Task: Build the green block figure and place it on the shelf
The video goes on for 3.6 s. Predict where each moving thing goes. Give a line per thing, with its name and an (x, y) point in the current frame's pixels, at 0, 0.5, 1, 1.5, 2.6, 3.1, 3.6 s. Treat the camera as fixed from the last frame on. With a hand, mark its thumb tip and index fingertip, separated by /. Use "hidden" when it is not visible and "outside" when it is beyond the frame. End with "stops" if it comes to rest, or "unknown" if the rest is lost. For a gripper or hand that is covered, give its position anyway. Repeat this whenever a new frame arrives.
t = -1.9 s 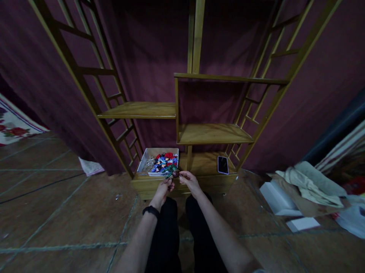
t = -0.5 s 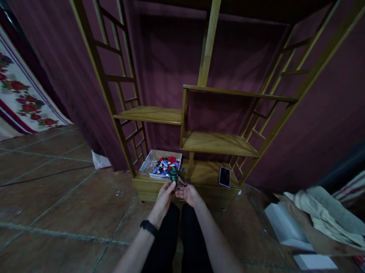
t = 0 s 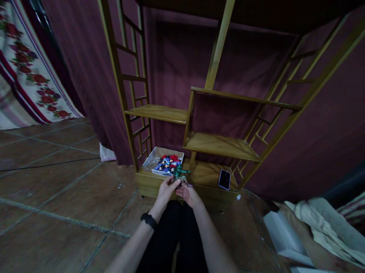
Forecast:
green block figure: (181, 175) (180, 178) (175, 178) (170, 177) (173, 176) (176, 177) (177, 176)
left hand: (180, 181)/(178, 177) (175, 183)/(175, 179) (172, 186)/(171, 183) (168, 186)/(167, 182) (171, 185)/(170, 181) (173, 186)/(173, 183) (175, 184)/(173, 184)
right hand: (181, 182)/(178, 183) (181, 187)/(182, 183) (180, 187)/(182, 184) (180, 190)/(180, 186) (179, 185)/(179, 180) (180, 186)/(181, 182) (182, 183)/(184, 180)

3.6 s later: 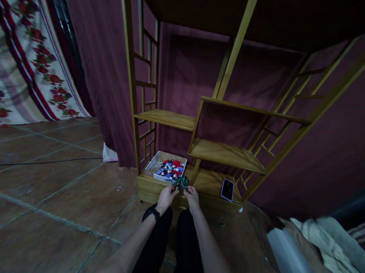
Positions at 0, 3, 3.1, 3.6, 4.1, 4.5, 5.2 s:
green block figure: (181, 183) (194, 169) (192, 171) (192, 180) (198, 190) (197, 194) (189, 186)
left hand: (178, 192)/(176, 191) (192, 183)/(187, 178) (190, 184)/(186, 180) (183, 197)/(184, 187) (184, 201)/(191, 190) (184, 202)/(192, 195) (183, 192)/(183, 193)
right hand: (185, 190)/(187, 188) (199, 183)/(199, 176) (198, 184)/(199, 177) (188, 190)/(189, 182) (192, 194)/(192, 186) (191, 197)/(191, 190) (191, 195)/(191, 193)

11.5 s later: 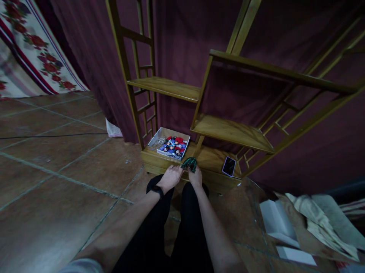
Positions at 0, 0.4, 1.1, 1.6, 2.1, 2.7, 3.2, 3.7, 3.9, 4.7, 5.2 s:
green block figure: (189, 164) (191, 164) (191, 164) (190, 165) (190, 166) (190, 165) (189, 166) (183, 160) (181, 159) stops
left hand: (184, 172)/(183, 171) (185, 173)/(186, 167) (184, 172)/(186, 165) (185, 171)/(183, 166) (182, 170)/(183, 166) (180, 170)/(183, 165) (180, 170)/(182, 166) (180, 168)/(179, 165) (179, 167)/(177, 162) (180, 166)/(180, 164) (180, 166)/(180, 161)

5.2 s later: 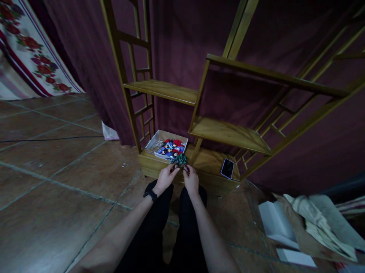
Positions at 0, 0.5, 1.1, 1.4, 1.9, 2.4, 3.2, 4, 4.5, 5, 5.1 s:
green block figure: (180, 161) (187, 166) (191, 168) (189, 169) (188, 167) (184, 163) (178, 159) (180, 161) (180, 159) stops
left hand: (179, 170)/(178, 165) (182, 174)/(184, 169) (180, 176)/(186, 166) (178, 174)/(186, 166) (176, 173)/(183, 164) (177, 170)/(179, 166) (177, 167)/(177, 165) (180, 169)/(179, 170) (178, 167)/(177, 168) (176, 166)/(175, 161) (176, 166)/(175, 161)

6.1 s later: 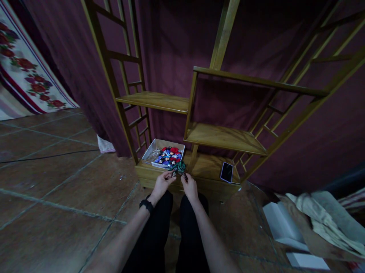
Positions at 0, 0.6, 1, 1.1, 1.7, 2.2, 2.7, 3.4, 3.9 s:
left hand: (176, 178)/(175, 172) (177, 179)/(174, 176) (179, 181)/(176, 178) (179, 181)/(176, 178) (177, 180)/(175, 177) (180, 182)/(177, 179) (178, 181)/(176, 178) (177, 180)/(174, 176) (177, 180)/(173, 176)

